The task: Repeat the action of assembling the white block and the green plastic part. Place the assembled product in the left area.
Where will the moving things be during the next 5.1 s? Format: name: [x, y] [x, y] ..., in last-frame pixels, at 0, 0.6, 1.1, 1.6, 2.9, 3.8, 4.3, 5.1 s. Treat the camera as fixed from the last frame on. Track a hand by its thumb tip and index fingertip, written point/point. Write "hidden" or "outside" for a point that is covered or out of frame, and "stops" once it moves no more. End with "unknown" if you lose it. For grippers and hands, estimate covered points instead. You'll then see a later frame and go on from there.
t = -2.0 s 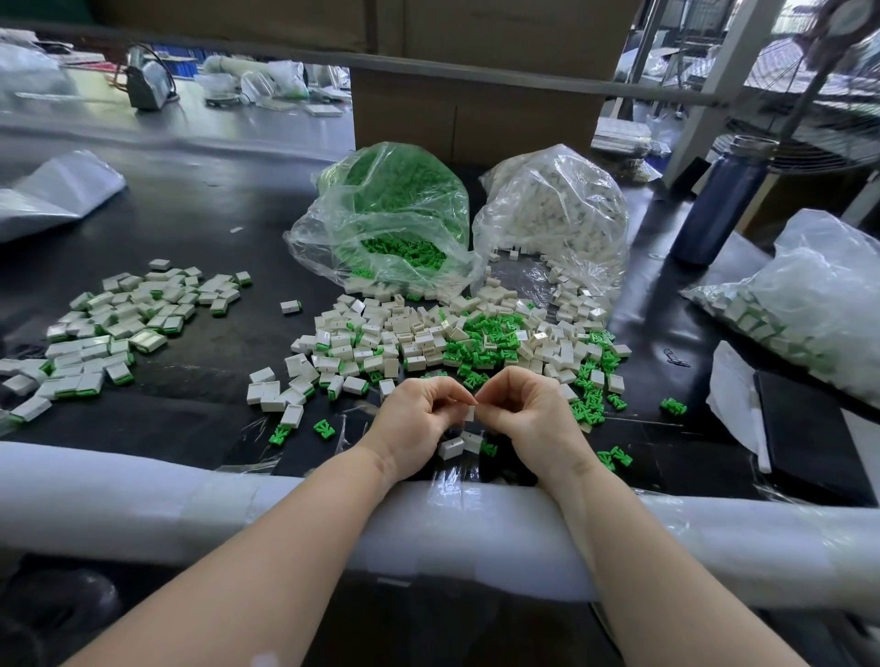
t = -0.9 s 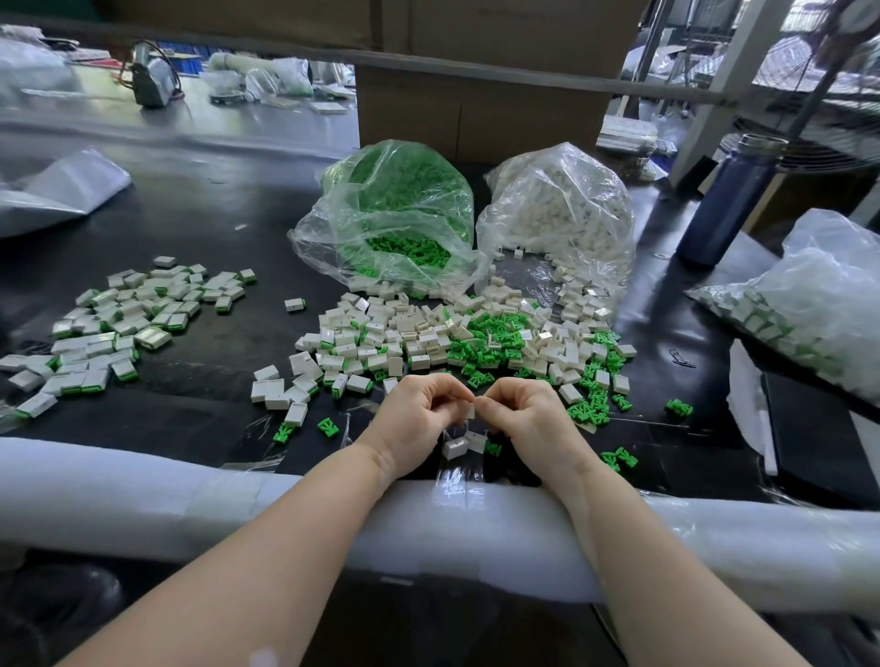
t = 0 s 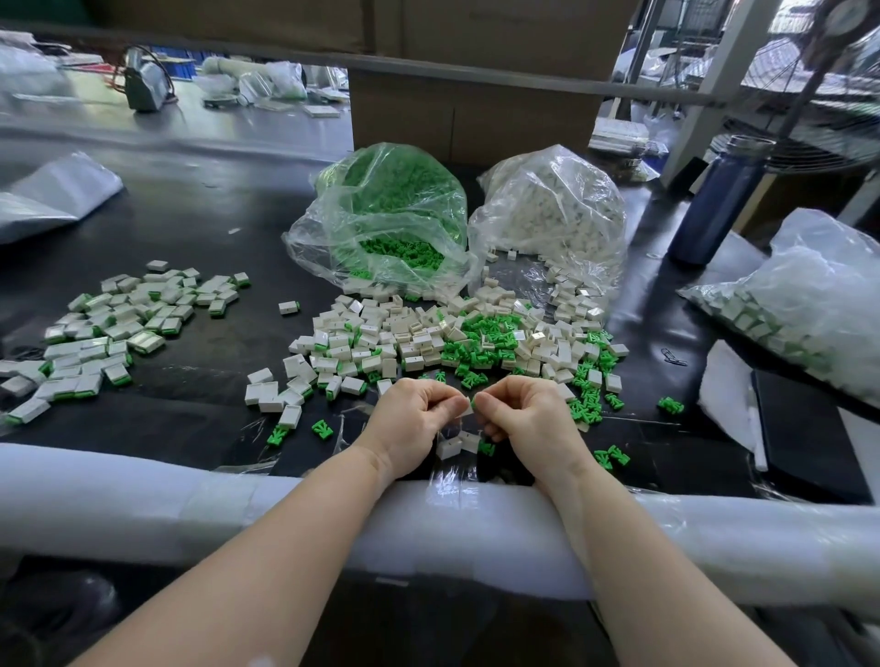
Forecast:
left hand: [466, 398]/[471, 406] [465, 403]/[471, 411] [466, 403]/[473, 410] [467, 401]/[475, 400] [465, 410]/[486, 402] [473, 398]/[479, 390] [410, 366]/[420, 345] [469, 393]/[471, 367]
right hand: [471, 395]/[473, 406] [469, 400]/[471, 412] [469, 402]/[471, 413] [467, 395]/[469, 402] [462, 391]/[452, 410] [470, 395]/[469, 388] [559, 380]/[563, 374] [470, 393]/[461, 379]

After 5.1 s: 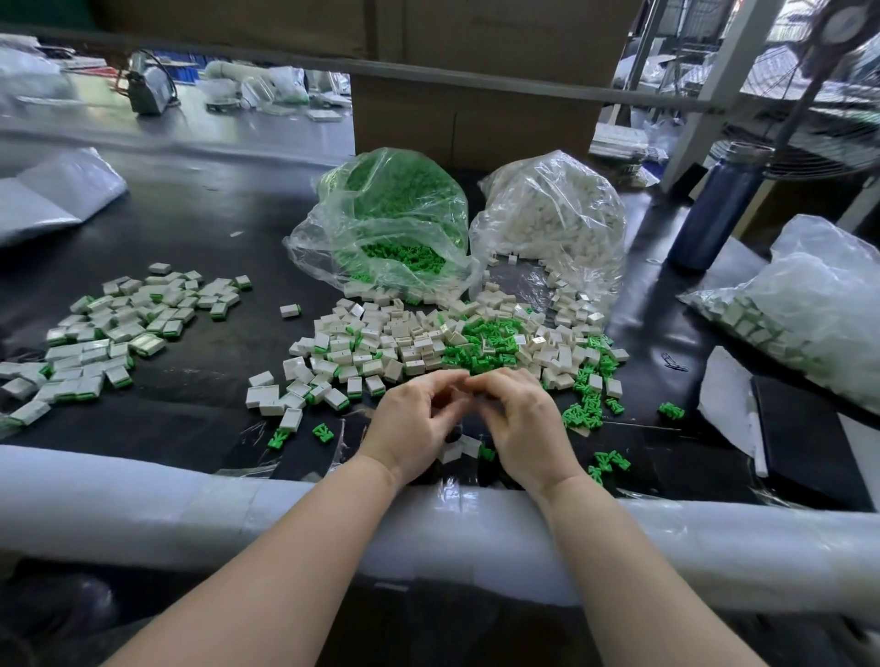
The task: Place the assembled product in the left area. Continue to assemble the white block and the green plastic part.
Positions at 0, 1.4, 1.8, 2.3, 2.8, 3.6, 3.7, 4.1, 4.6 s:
left hand: [470, 397]/[472, 371] [468, 400]/[473, 393] [465, 400]/[471, 394] [462, 404]/[471, 400] [471, 404]/[476, 392] [466, 405]/[472, 417] [468, 407]/[472, 417] [472, 401]/[477, 396] [463, 399]/[473, 397]
right hand: [471, 397]/[462, 383] [483, 389]/[481, 392] [478, 391]/[477, 399] [471, 396]/[472, 413] [475, 394]/[472, 397] [471, 403]/[474, 414] [469, 406]/[471, 417] [471, 396]/[475, 401] [474, 388]/[471, 392]

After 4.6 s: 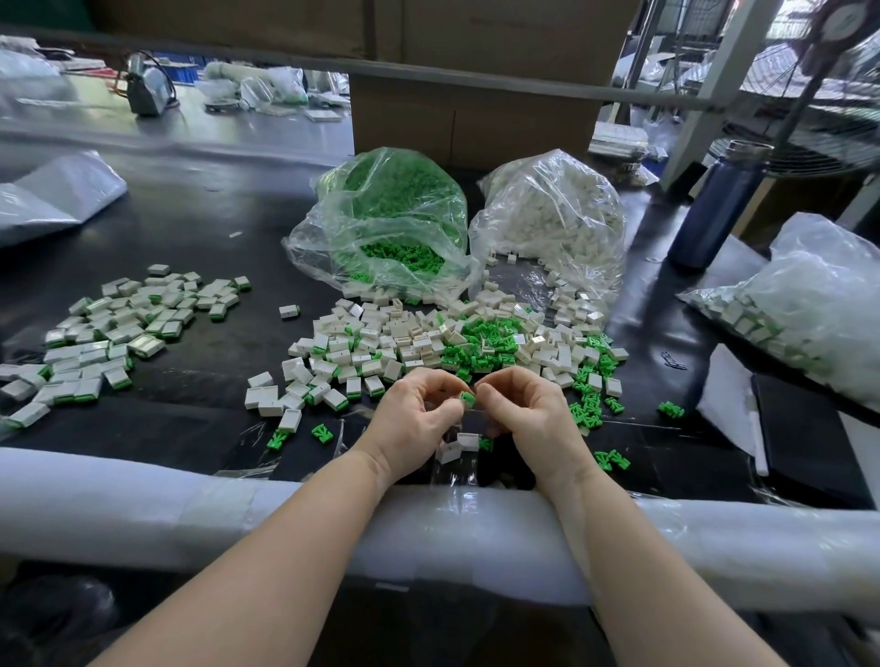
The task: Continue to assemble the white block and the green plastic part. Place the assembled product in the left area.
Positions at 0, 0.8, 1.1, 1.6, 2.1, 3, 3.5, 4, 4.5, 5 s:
white block: hidden hidden hidden hidden hidden hidden hidden [503, 380] [482, 382] [468, 395]
left hand: [462, 399]/[473, 397] [468, 412]/[485, 408] [468, 411]/[487, 408] [471, 413]/[486, 407] [472, 396]/[476, 390] [399, 374]/[391, 352] [419, 381]/[396, 358] [442, 383]/[436, 359] [450, 395]/[454, 384] [459, 390]/[461, 366]
right hand: [473, 388]/[471, 392] [463, 395]/[452, 407] [464, 395]/[453, 408] [464, 396]/[453, 409] [473, 388]/[471, 384] [523, 380]/[523, 386] [545, 391]/[557, 342] [517, 378]/[505, 360] [501, 387]/[479, 358] [459, 397]/[458, 386]

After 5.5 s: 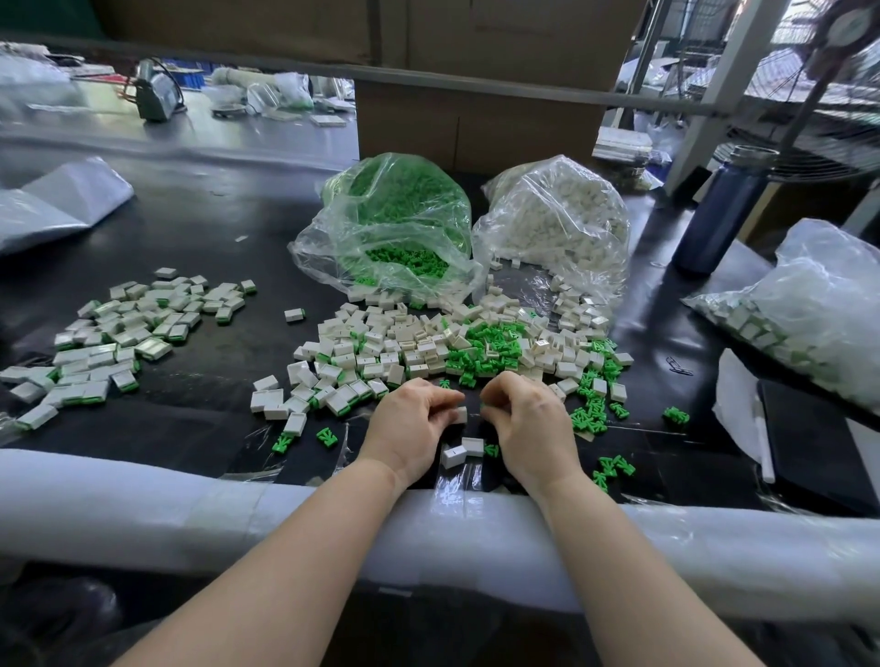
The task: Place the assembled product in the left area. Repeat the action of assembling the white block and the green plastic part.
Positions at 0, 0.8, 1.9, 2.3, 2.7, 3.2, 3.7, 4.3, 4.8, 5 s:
white block: [458, 414] [470, 406] [476, 408] [473, 406] [472, 412] [470, 411] [469, 410] hidden hidden hidden
left hand: [457, 403]/[461, 388] [465, 400]/[476, 399] [474, 411]/[483, 401] [469, 400]/[475, 398] [471, 408]/[475, 410] [474, 404]/[479, 409] [469, 407]/[477, 404] [472, 418]/[487, 410] stops
right hand: [485, 399]/[481, 393] [480, 402]/[488, 399] [475, 409]/[481, 403] [478, 399]/[479, 405] [475, 404]/[476, 414] [471, 405]/[476, 412] [477, 389]/[471, 392] [464, 397]/[453, 412] stops

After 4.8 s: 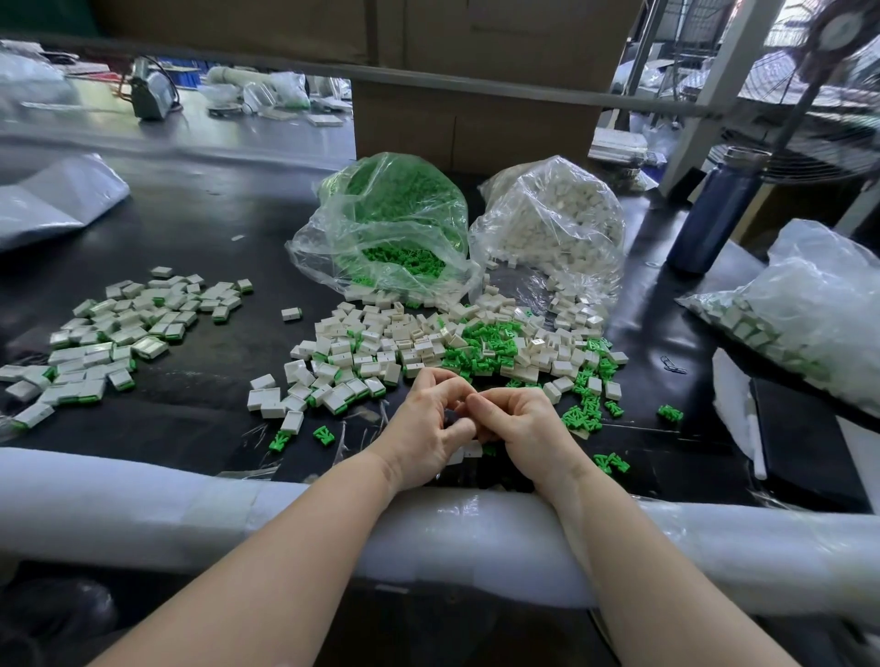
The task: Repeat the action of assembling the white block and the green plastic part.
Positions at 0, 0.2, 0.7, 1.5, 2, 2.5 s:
left hand: [472, 417]/[484, 411] [472, 417]/[484, 410] [472, 403]/[474, 398] [467, 402]/[467, 402] [388, 381]/[394, 362] [398, 363]/[404, 358]
right hand: [463, 396]/[452, 415] [463, 396]/[452, 415] [475, 385]/[463, 389] [475, 390]/[477, 397] [497, 389]/[500, 399] [541, 387]/[529, 377]

